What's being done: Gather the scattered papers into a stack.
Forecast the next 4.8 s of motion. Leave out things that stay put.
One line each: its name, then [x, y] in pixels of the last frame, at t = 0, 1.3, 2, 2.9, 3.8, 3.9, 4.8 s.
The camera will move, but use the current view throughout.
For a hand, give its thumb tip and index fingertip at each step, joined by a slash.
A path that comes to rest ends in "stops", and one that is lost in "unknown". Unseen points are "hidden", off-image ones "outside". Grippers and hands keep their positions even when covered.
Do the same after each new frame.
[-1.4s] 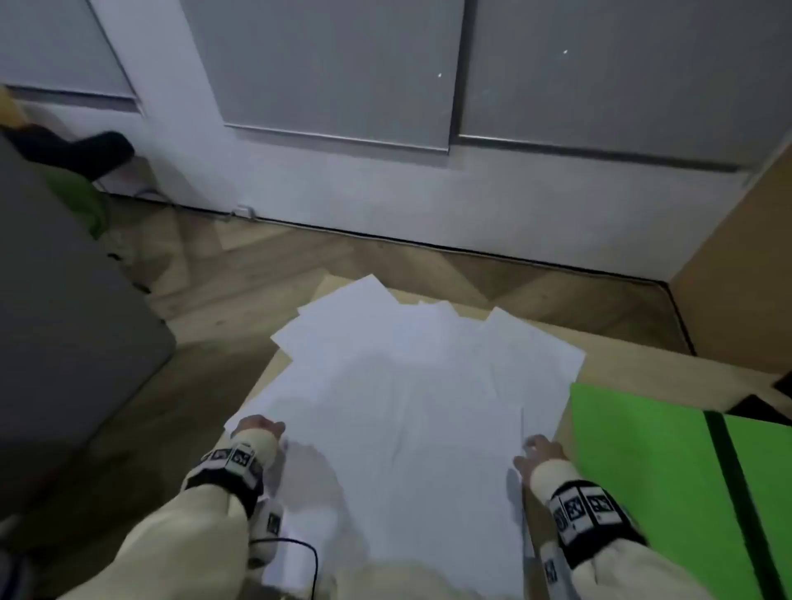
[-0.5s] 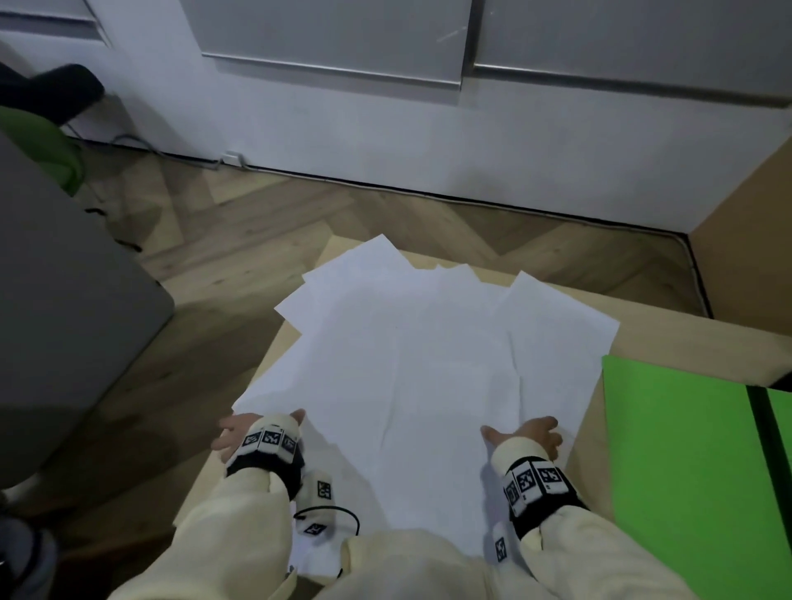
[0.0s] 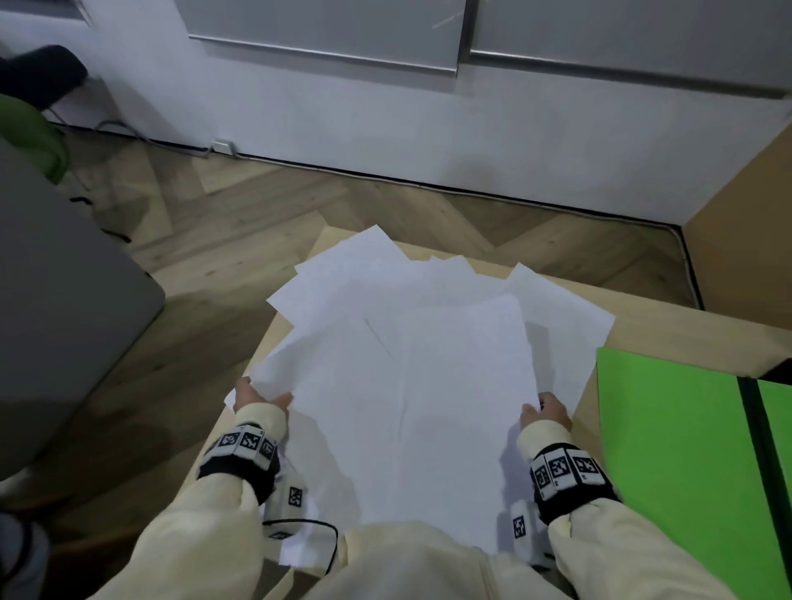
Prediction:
bunch of white paper sheets: [415, 390] [415, 392] [418, 394] [424, 394] [425, 388] [421, 389] [443, 382]
left hand: [293, 395]/[255, 387] [341, 394]/[322, 388] [339, 390]/[317, 390] [355, 377]/[328, 378] [316, 403]/[271, 391] [319, 405]/[273, 391] [344, 377]/[338, 408]
right hand: [529, 408]/[536, 406] [527, 422]/[531, 418] [556, 399]/[560, 396] [512, 415]/[553, 409] [515, 420]/[538, 419] [508, 422]/[528, 419] [551, 418]/[555, 441]

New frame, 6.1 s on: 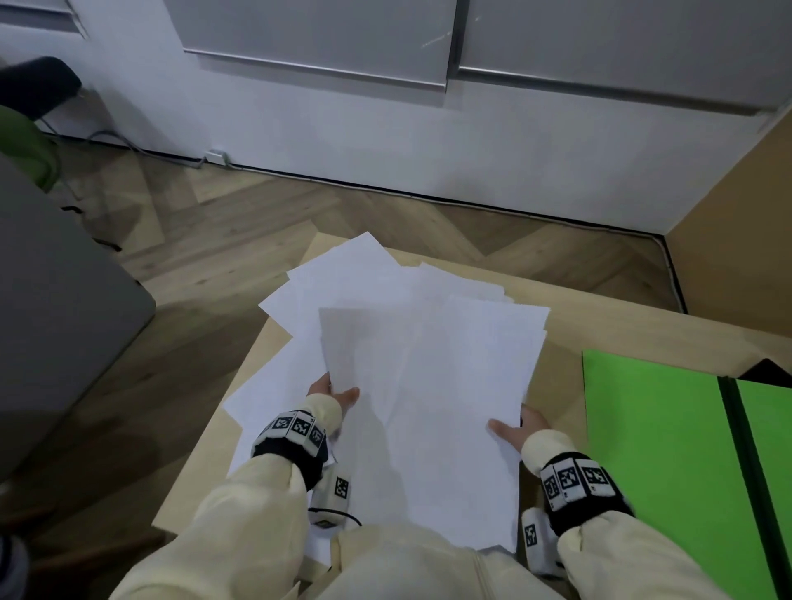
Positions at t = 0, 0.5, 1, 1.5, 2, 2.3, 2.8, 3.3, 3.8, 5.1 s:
left hand: [355, 393]/[346, 382] [339, 394]/[336, 381] [333, 393]/[333, 380] [368, 440]/[360, 429] [341, 405]/[336, 406] [343, 381]/[319, 381] [339, 379]/[320, 388] [366, 403]/[359, 406] [357, 392]/[307, 382] [325, 406]/[300, 389]
right hand: [492, 420]/[504, 414] [504, 433]/[528, 435] [510, 422]/[538, 426] [487, 434]/[517, 431] [506, 449]/[507, 437] [511, 410]/[499, 400] [531, 407]/[518, 402] [499, 440]/[494, 434] [502, 431]/[499, 419] [519, 423]/[536, 425]

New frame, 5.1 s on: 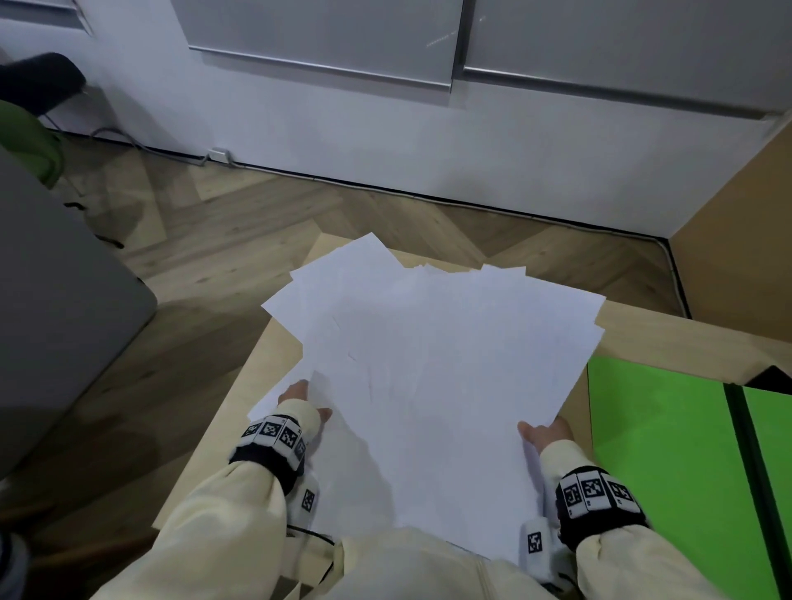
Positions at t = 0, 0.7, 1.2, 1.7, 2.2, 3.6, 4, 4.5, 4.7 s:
bunch of white paper sheets: [427, 393] [436, 398] [443, 398] [437, 395] [459, 386] [438, 404] [426, 400] [451, 400] [452, 401]
left hand: [328, 409]/[302, 391] [343, 399]/[328, 387] [320, 382]/[311, 381] [331, 381]/[308, 384] [336, 382]/[311, 402] [314, 443]/[266, 416] [301, 389]/[277, 374] [339, 424]/[354, 417] [322, 400]/[361, 393]
right hand: [523, 428]/[540, 431] [512, 439]/[553, 445] [523, 432]/[566, 449] [520, 445]/[563, 450] [542, 428]/[567, 447] [523, 436]/[560, 452] [518, 438]/[536, 435] [513, 456]/[552, 453] [506, 435]/[552, 443]

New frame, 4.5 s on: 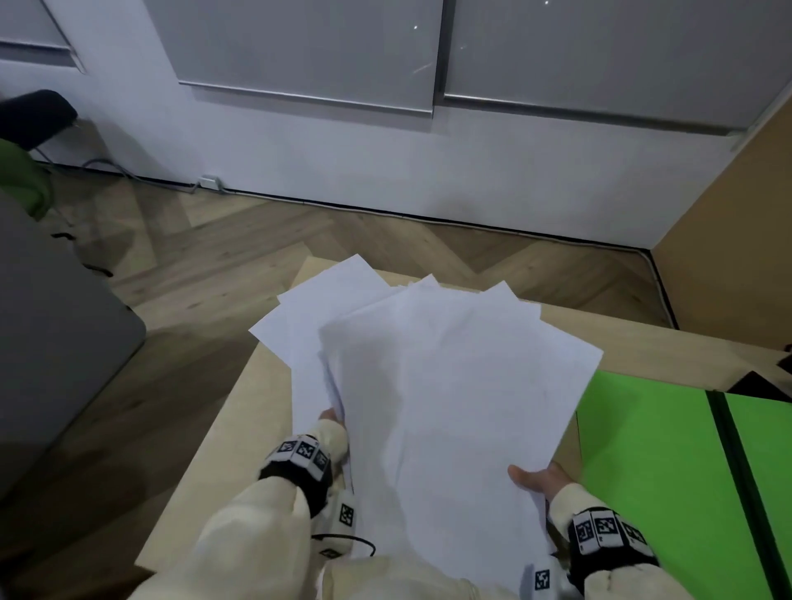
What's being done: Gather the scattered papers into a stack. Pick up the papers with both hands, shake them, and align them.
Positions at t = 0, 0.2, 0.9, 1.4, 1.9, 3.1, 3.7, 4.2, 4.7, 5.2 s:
bunch of white paper sheets: [439, 418] [440, 419] [428, 396] [412, 408] [417, 422] [444, 410] [421, 416] [430, 424] [446, 397] [486, 270]
left hand: [327, 448]/[342, 440] [309, 424]/[349, 415] [333, 402]/[289, 377] [315, 408]/[305, 381] [345, 394]/[317, 390] [357, 419]/[352, 392] [359, 402]/[336, 407] [362, 418]/[335, 419] [375, 410]/[352, 415] [407, 326]/[367, 306]
right hand: [503, 473]/[542, 469] [494, 452]/[541, 458] [498, 408]/[521, 418] [484, 418]/[516, 416] [475, 427]/[512, 419] [516, 410]/[545, 415] [480, 424]/[499, 405] [463, 448]/[496, 436] [475, 446]/[514, 430] [534, 355]/[555, 352]

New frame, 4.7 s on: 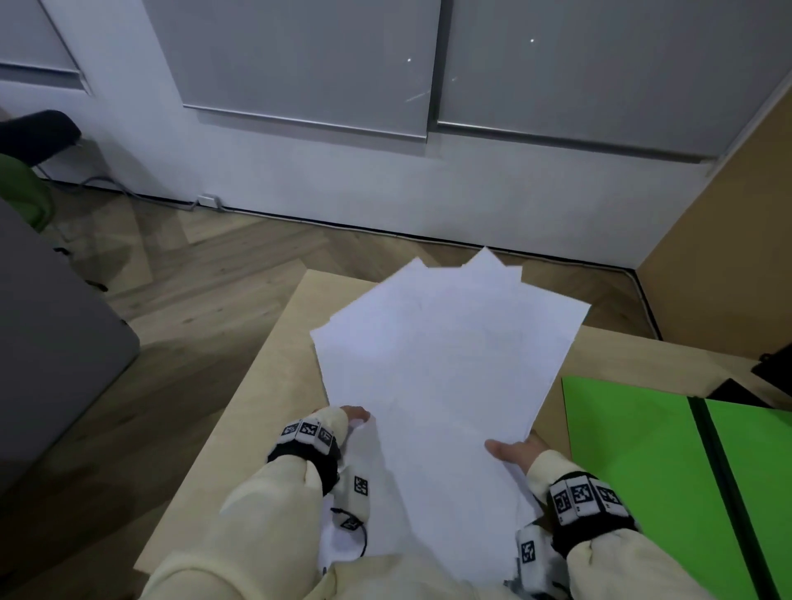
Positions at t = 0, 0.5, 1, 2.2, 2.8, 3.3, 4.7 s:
bunch of white paper sheets: [443, 402] [479, 279] [491, 279] [482, 260] [465, 273] [482, 263] [483, 266]
left hand: [374, 415]/[351, 421] [407, 329]/[369, 313] [393, 333]/[357, 316] [399, 326]/[363, 311] [390, 328]/[352, 331] [411, 303]/[381, 305] [434, 311]/[401, 297]
right hand: [471, 447]/[508, 434] [525, 358]/[544, 356] [517, 349]/[534, 352] [530, 324]/[549, 310] [520, 337]/[543, 327] [525, 324]/[548, 317] [537, 309]/[550, 309]

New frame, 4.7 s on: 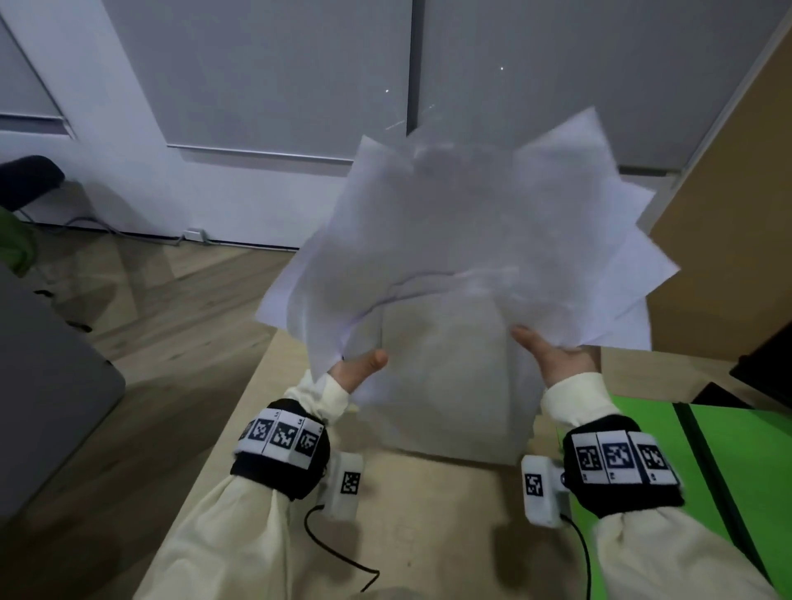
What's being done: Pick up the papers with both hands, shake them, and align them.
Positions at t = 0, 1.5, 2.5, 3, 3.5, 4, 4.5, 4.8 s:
bunch of white paper sheets: [458, 291] [441, 299] [419, 298] [418, 302] [434, 314] [472, 259] [461, 305] [469, 295]
left hand: [410, 339]/[381, 325] [375, 340]/[346, 360] [355, 338]/[329, 364] [361, 346]/[336, 348] [359, 357]/[340, 350] [393, 330]/[378, 326] [378, 347]/[357, 313] [394, 355]/[366, 321]
right hand: [514, 328]/[527, 328] [590, 287]/[563, 282] [546, 315]/[541, 304] [484, 414]/[517, 330] [491, 364]/[516, 345] [494, 330]/[504, 329] [499, 354]/[515, 352] [501, 338]/[511, 322]

